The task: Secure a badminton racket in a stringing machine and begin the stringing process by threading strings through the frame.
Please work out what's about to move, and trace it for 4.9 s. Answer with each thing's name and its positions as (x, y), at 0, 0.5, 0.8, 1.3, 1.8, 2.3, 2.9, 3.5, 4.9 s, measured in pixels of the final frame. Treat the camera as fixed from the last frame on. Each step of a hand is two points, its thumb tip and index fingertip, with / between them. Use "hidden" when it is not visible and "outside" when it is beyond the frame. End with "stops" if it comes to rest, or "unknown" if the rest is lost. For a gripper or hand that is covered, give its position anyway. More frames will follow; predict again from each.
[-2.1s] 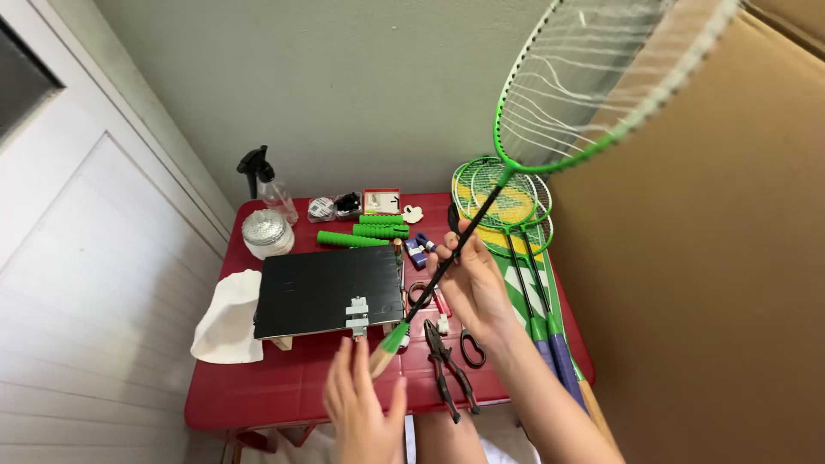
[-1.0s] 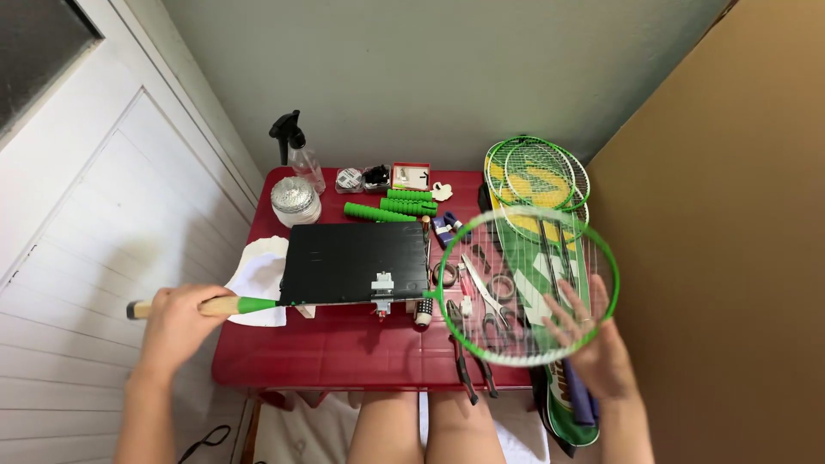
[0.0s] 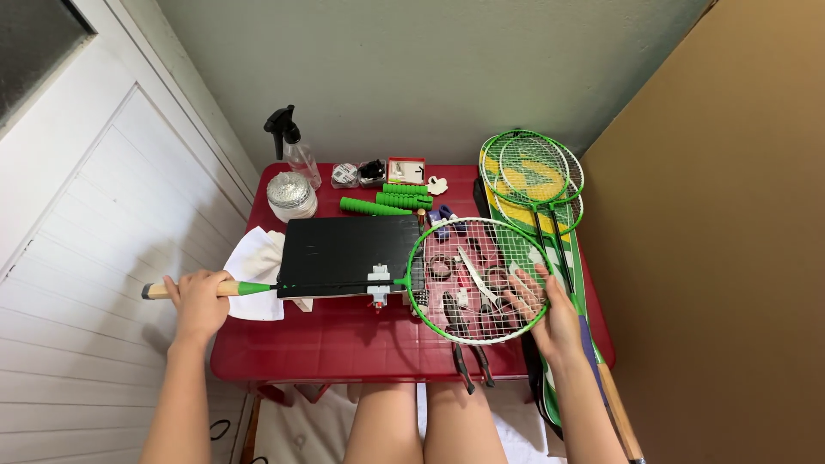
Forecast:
right hand: (554, 278)/(536, 267) (548, 280)/(531, 270) (552, 284)/(547, 272) (378, 352)/(385, 313) (375, 351)/(394, 307) (373, 342)/(389, 298) (382, 327)/(384, 307) (379, 333)/(387, 317) (375, 325)/(370, 340)

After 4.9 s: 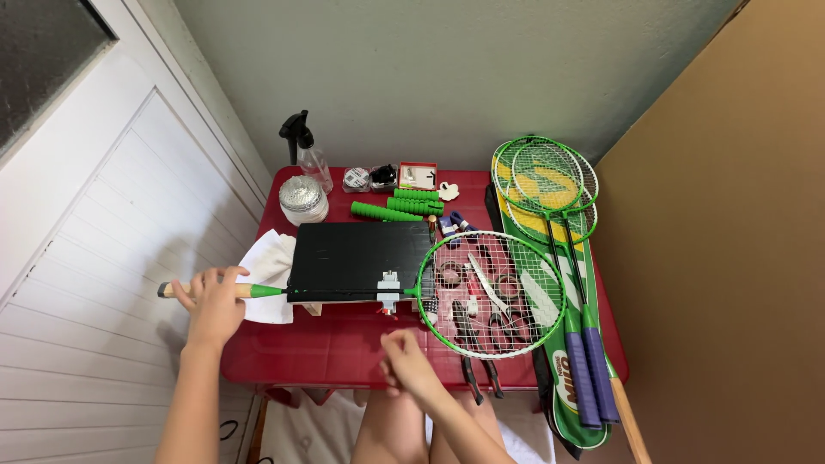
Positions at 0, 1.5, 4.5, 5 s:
green and white badminton racket with bare wooden handle: (414, 293) (430, 300) stops
left hand: (236, 303)/(244, 276) (392, 289)/(381, 302) (164, 332)/(158, 304) (183, 339)/(180, 290)
right hand: (390, 331)/(385, 346) (396, 309)/(380, 333) unknown

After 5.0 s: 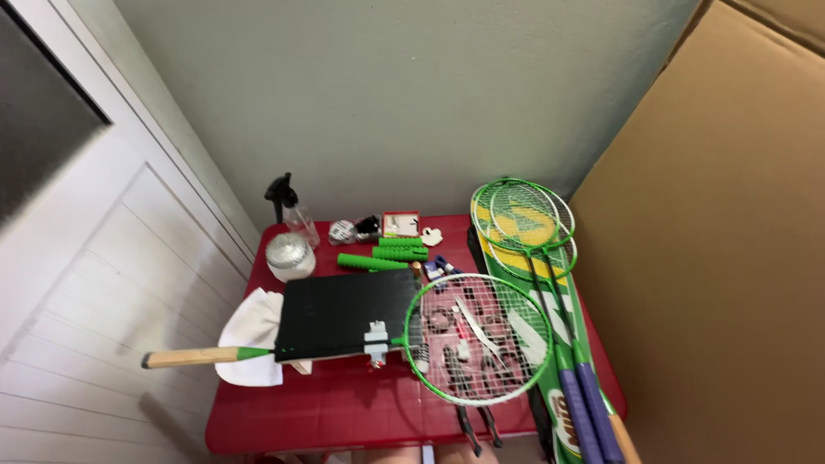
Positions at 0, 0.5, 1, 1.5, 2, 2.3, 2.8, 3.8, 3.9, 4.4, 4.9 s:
thin white racket string: hidden hidden hidden (448, 359) (453, 350) (451, 285) (431, 265) (427, 267) (424, 268) (468, 285) (455, 296)
left hand: (155, 400)/(152, 351) (322, 369)/(317, 332) (433, 360)/(424, 355) (434, 358)/(424, 356) (431, 359)/(421, 353) (414, 311)/(405, 296) (421, 306)/(411, 313) stops

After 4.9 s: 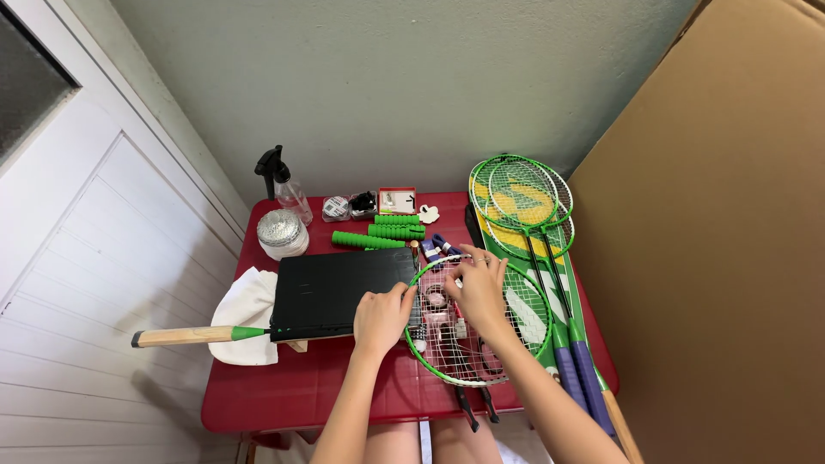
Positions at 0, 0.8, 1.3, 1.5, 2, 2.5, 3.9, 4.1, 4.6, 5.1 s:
thin white racket string: (450, 281) (463, 310) (458, 331) (459, 354) (453, 355) (455, 360) (452, 362) (453, 361) (457, 360) (456, 369)
right hand: (447, 281)/(454, 284) (466, 316)/(469, 313) (457, 335)/(466, 332) (459, 359)/(468, 359) (456, 352)/(464, 352) (457, 362)/(469, 363) (456, 372)/(456, 361) (458, 364)/(458, 360) (462, 363)/(461, 365) (458, 370)/(464, 373)

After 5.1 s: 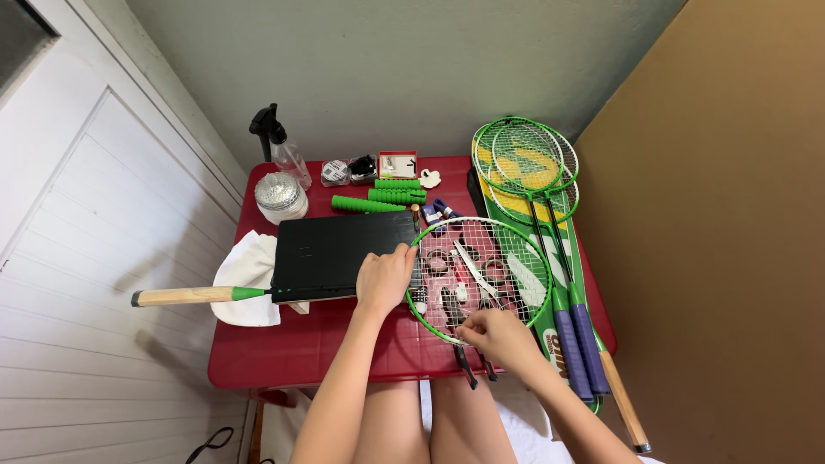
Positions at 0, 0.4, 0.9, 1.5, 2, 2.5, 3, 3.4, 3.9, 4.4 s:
thin white racket string: (458, 331) (465, 337) (462, 345) (461, 344) (463, 353) (461, 350) stops
right hand: (460, 332)/(466, 336) (467, 344)/(470, 332) (467, 350)/(473, 351) (467, 344)/(473, 354) (467, 358)/(462, 359) (467, 348)/(471, 369) (461, 349)/(462, 367) (465, 349)/(468, 365) (456, 347)/(457, 368) (461, 348)/(458, 361)

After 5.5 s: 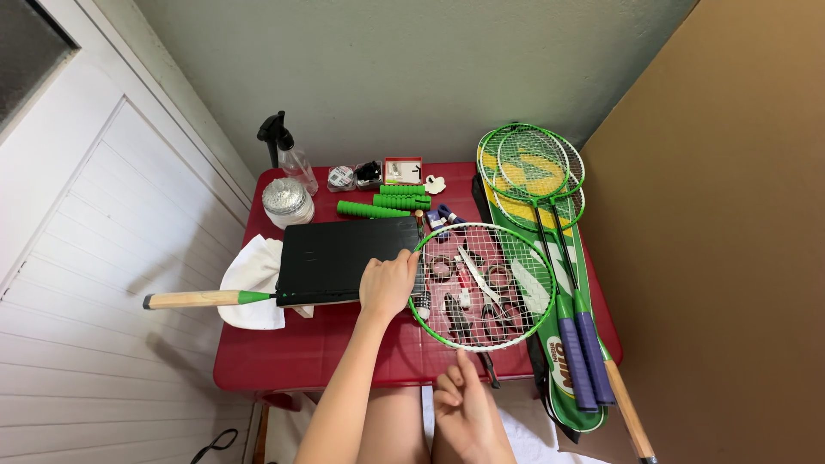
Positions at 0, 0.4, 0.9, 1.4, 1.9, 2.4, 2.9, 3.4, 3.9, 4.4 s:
thin white racket string: (460, 352) (456, 353) (462, 355) (460, 364) (454, 367) (456, 367) (451, 303) (447, 247) stops
right hand: (464, 353)/(463, 370) (455, 358)/(454, 365) (469, 358)/(461, 360) (466, 378)/(456, 373) (446, 384)/(441, 384) (449, 389)/(446, 398) unknown

